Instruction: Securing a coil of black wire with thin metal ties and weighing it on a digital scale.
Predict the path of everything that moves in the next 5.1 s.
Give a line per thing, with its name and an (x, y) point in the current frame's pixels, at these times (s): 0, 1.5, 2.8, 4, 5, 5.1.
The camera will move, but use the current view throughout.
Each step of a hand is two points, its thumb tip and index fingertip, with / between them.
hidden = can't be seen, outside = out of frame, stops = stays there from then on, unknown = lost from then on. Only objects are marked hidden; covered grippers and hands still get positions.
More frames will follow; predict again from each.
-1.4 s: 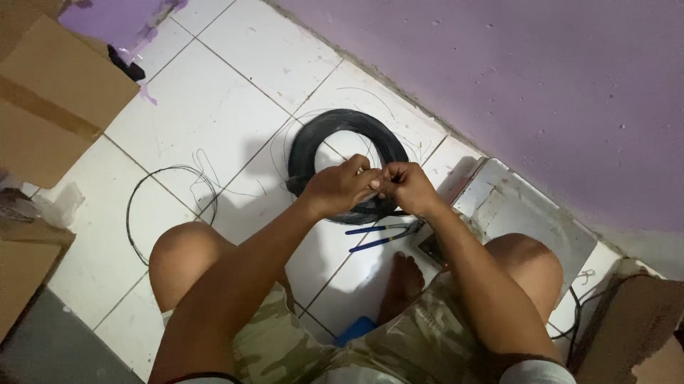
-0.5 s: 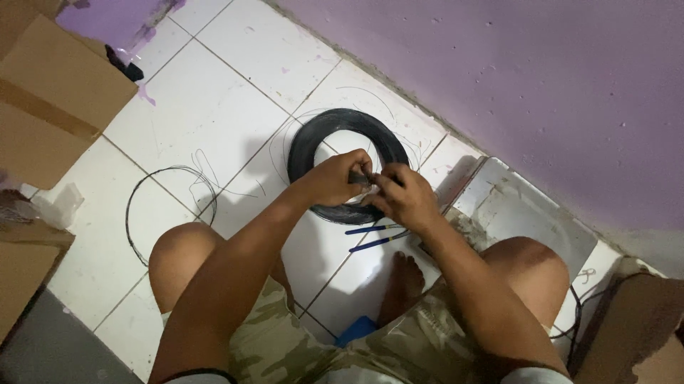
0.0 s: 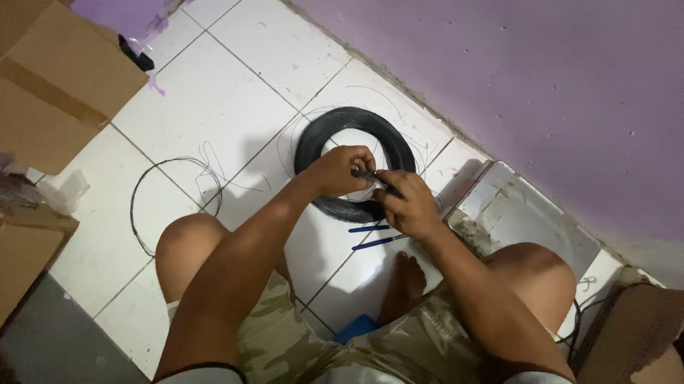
left hand: (369, 185)/(372, 173) (382, 180)/(376, 173) (377, 175)/(385, 163) (374, 189)/(386, 167) (378, 166)/(376, 168) (378, 168)/(374, 165)
right hand: (377, 198)/(375, 196) (384, 164)/(389, 167) (392, 182)/(386, 176) (382, 182)/(386, 174) (381, 179)/(385, 160) (381, 180)/(385, 159)

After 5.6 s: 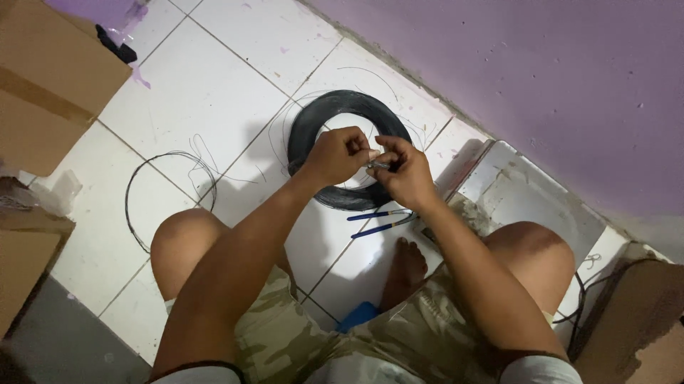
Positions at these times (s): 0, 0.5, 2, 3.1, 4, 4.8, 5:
left hand: (370, 154)/(367, 153) (371, 161)/(369, 156) (365, 156)/(364, 151) (375, 171)/(377, 166) (368, 166)/(372, 159) (367, 162)/(370, 154) (368, 161)/(366, 152)
right hand: (371, 172)/(377, 141) (372, 180)/(372, 170) (369, 178)/(369, 167) (390, 174)/(380, 163) (376, 178)/(375, 173) (376, 166)/(373, 159) (380, 171)/(375, 158)

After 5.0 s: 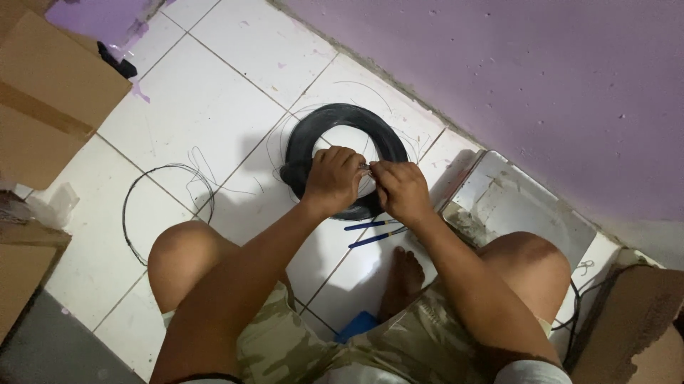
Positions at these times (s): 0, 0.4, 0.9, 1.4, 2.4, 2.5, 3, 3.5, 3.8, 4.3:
small tied coil of black wire: (353, 176) (355, 173) (358, 187) (420, 177) (519, 220) (516, 218) (536, 218) (529, 220) (525, 220) (529, 229)
left hand: (365, 170)/(362, 161) (362, 179)/(361, 158) (355, 189)/(346, 194) (422, 206)/(418, 194) (482, 268)/(477, 265) (479, 268)/(476, 266) (501, 245)/(510, 238) (481, 266)/(490, 256) (473, 266)/(480, 259) (497, 278)/(489, 271)
right hand: (376, 179)/(371, 167) (373, 175)/(366, 164) (366, 192)/(359, 190) (434, 213)/(431, 196) (510, 285)/(511, 283) (504, 285)/(510, 279) (519, 275)/(525, 275) (506, 280)/(514, 274) (502, 283)/(511, 275) (510, 291)/(515, 289)

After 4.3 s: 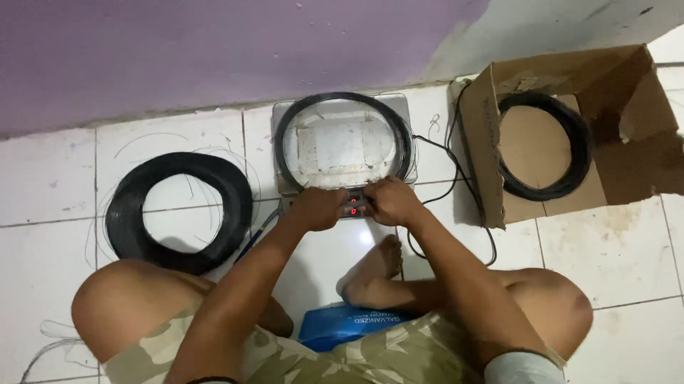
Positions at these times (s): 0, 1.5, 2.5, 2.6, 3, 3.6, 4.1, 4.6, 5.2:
small tied coil of black wire: (343, 144) (582, 135) (543, 147) (543, 147) (543, 147) hidden hidden hidden hidden
left hand: (341, 209)/(337, 206) (549, 169)/(565, 165) (541, 163)/(547, 138) (523, 149)/(529, 122) (289, 188)/(280, 143) (208, 266)/(177, 250) (219, 264)/(218, 260) (204, 274)/(205, 270) (209, 280)/(206, 272)
right hand: (365, 207)/(370, 200) (582, 181)/(577, 170) (531, 168)/(543, 142) (518, 154)/(531, 120) (313, 163)/(299, 118) (202, 251)/(176, 228) (226, 259)/(211, 244) (213, 248)/(224, 248) (235, 255)/(227, 244)

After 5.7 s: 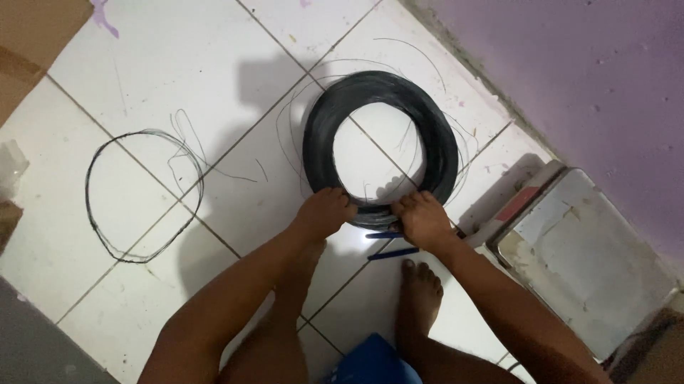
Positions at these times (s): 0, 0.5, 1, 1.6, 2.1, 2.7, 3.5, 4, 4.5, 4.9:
loose bundle of black wire loops: hidden (395, 136) (386, 147) hidden hidden hidden hidden hidden hidden (410, 148)
left hand: (345, 214)/(342, 212) (349, 212)/(345, 210) (357, 216)/(350, 214) (365, 217)/(357, 208) (352, 212)/(340, 205) (359, 217)/(347, 216) (353, 230)/(351, 210) (343, 216)/(347, 208) (376, 233)/(361, 223) (352, 204)/(345, 198)
right hand: (392, 218)/(397, 214) (415, 213)/(413, 210) (415, 224)/(414, 210) (383, 233)/(389, 226) (405, 225)/(412, 227) (394, 228)/(389, 226) (398, 222)/(403, 217) (399, 224)/(397, 215) (381, 230)/(391, 223) (384, 231)/(392, 230)

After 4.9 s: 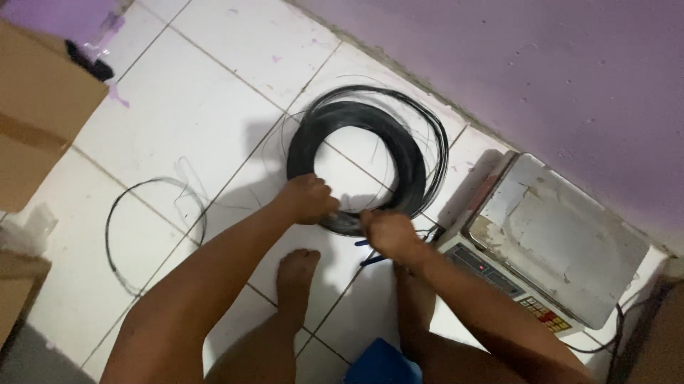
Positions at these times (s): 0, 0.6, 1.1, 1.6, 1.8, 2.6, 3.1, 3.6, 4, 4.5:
loose bundle of black wire loops: (372, 155) (353, 147) (356, 125) (364, 135) (362, 141) (354, 149) (352, 158) (347, 146) (345, 84) (356, 138)
left hand: (331, 209)/(324, 205) (314, 206)/(308, 210) (320, 199)/(317, 203) (329, 208)/(330, 207) (330, 212)/(331, 210) (323, 214)/(321, 217) (329, 220)/(332, 217) (340, 193)/(335, 184) (353, 92)/(347, 112) (362, 177)/(352, 158)
right hand: (362, 230)/(370, 228) (366, 221)/(355, 215) (377, 205)/(371, 194) (384, 216)/(380, 210) (383, 217)/(380, 212) (383, 222)/(376, 216) (382, 220)/(374, 215) (381, 183)/(386, 188) (414, 96)/(420, 103) (393, 125)/(396, 127)

